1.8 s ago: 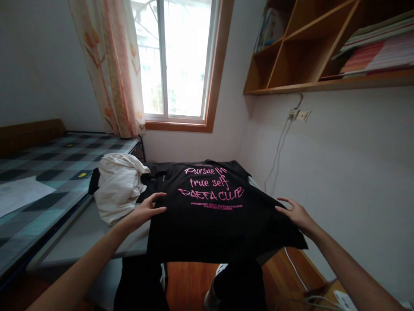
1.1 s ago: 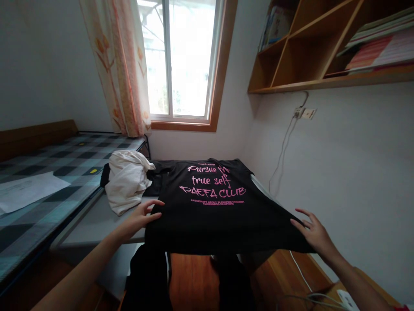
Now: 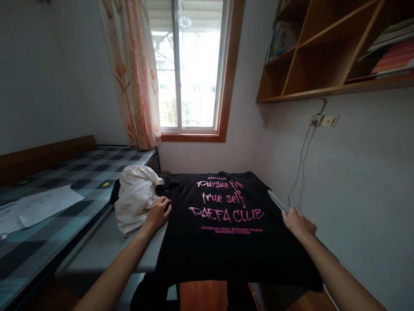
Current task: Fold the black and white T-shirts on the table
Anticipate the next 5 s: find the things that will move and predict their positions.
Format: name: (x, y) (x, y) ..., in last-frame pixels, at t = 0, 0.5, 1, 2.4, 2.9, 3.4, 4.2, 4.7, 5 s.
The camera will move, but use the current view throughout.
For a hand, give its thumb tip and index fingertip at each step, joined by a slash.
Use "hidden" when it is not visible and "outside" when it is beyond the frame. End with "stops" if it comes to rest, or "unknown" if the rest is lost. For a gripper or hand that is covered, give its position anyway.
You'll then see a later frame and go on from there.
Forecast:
black T-shirt with pink lettering: (230, 224) (229, 222) (229, 222) (228, 218) (227, 214) (230, 212) (230, 218) stops
left hand: (171, 205)/(172, 204) (172, 206)/(177, 199) (173, 208)/(178, 201) (176, 197)/(179, 194) (193, 193)/(193, 186) (200, 194)/(199, 186) (191, 180)/(185, 175) (190, 180)/(186, 175) (187, 182)/(190, 181)
right hand: (285, 209)/(289, 213) (282, 206)/(288, 215) (283, 207)/(288, 217) (275, 201)/(281, 206) unknown

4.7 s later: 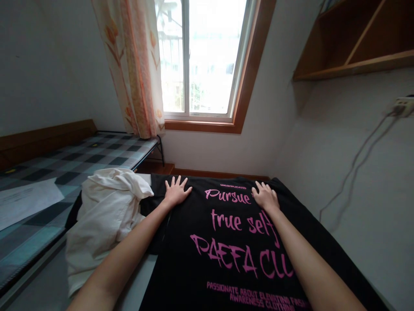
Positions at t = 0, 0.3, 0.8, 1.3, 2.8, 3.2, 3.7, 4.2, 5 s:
black T-shirt with pink lettering: (247, 266) (250, 273) (256, 301) outside outside stops
white T-shirt: (105, 219) (105, 219) (105, 219) (105, 219) (120, 213) (155, 230) (169, 231) (177, 238) (169, 242)
left hand: (191, 188)/(187, 179) (187, 192)/(191, 188) (204, 238)/(202, 214) (202, 241)/(202, 219) (150, 195)/(149, 184) (183, 224)/(180, 205) (174, 210)/(168, 196) (170, 208)/(171, 208) (157, 247)/(170, 218)
right hand: (253, 187)/(256, 182) (255, 193)/(256, 189) (256, 220)/(259, 209) (265, 244)/(266, 227) (265, 240)/(263, 228) (206, 224)/(208, 205) (224, 207)/(221, 205) (226, 214)/(224, 211) (204, 236)/(205, 223)

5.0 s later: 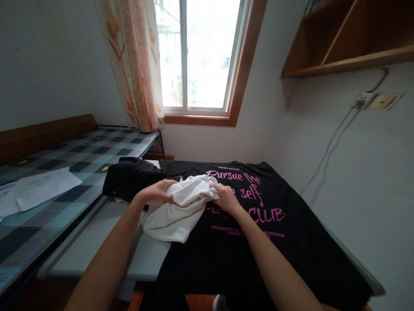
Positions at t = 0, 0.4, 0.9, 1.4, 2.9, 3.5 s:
white T-shirt: (182, 205) (237, 173) (211, 187) (215, 186) (237, 198) (227, 200)
left hand: (176, 203)/(182, 187) (171, 166)/(176, 162) (188, 180)/(190, 178) (195, 197)/(198, 187) (180, 178)/(182, 171) (190, 191)/(190, 181)
right hand: (208, 199)/(208, 191) (260, 160)/(249, 156) (214, 182)/(208, 172) (236, 185)/(233, 180) (305, 168)/(306, 173) (251, 195)/(246, 190)

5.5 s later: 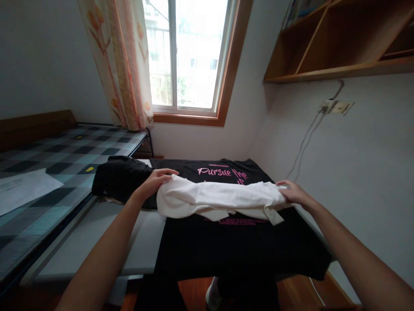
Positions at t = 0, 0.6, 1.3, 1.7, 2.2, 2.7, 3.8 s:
white T-shirt: (220, 197) (209, 192) (220, 190) (222, 182) (218, 188) (219, 188) (220, 210)
left hand: (173, 178)/(177, 175) (172, 169)/(165, 152) (204, 214)/(207, 211) (175, 167)/(176, 169) (181, 183)/(183, 174) (202, 196)/(199, 202) (205, 210)/(211, 203)
right hand: (278, 188)/(277, 186) (241, 194)/(238, 195) (236, 205)/(235, 201) (250, 173)/(251, 175) (234, 192)/(238, 191) (248, 198)/(247, 197) (192, 171)/(196, 164)

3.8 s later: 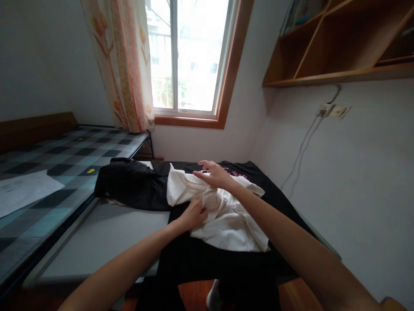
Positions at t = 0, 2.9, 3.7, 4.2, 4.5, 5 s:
white T-shirt: (221, 212) (211, 196) (209, 194) (212, 188) (207, 148) (235, 154)
left hand: (206, 212)/(213, 204) (170, 170)/(171, 167) (158, 172)/(160, 169) (157, 173)/(157, 169) (156, 124)/(157, 121) (159, 116)/(162, 116)
right hand: (194, 173)/(197, 165) (243, 207)/(241, 198) (256, 218)/(251, 212) (258, 196)/(250, 193) (263, 143)/(262, 137) (310, 126)/(300, 129)

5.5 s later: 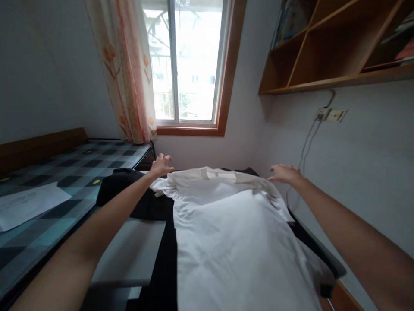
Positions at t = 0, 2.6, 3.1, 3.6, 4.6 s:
white T-shirt: (236, 238) (227, 212) (227, 204) (229, 213) (229, 220)
left hand: (175, 168)/(173, 161) (167, 160)/(166, 161) (166, 157)/(165, 157) (172, 169)/(170, 170) (163, 174)/(158, 173)

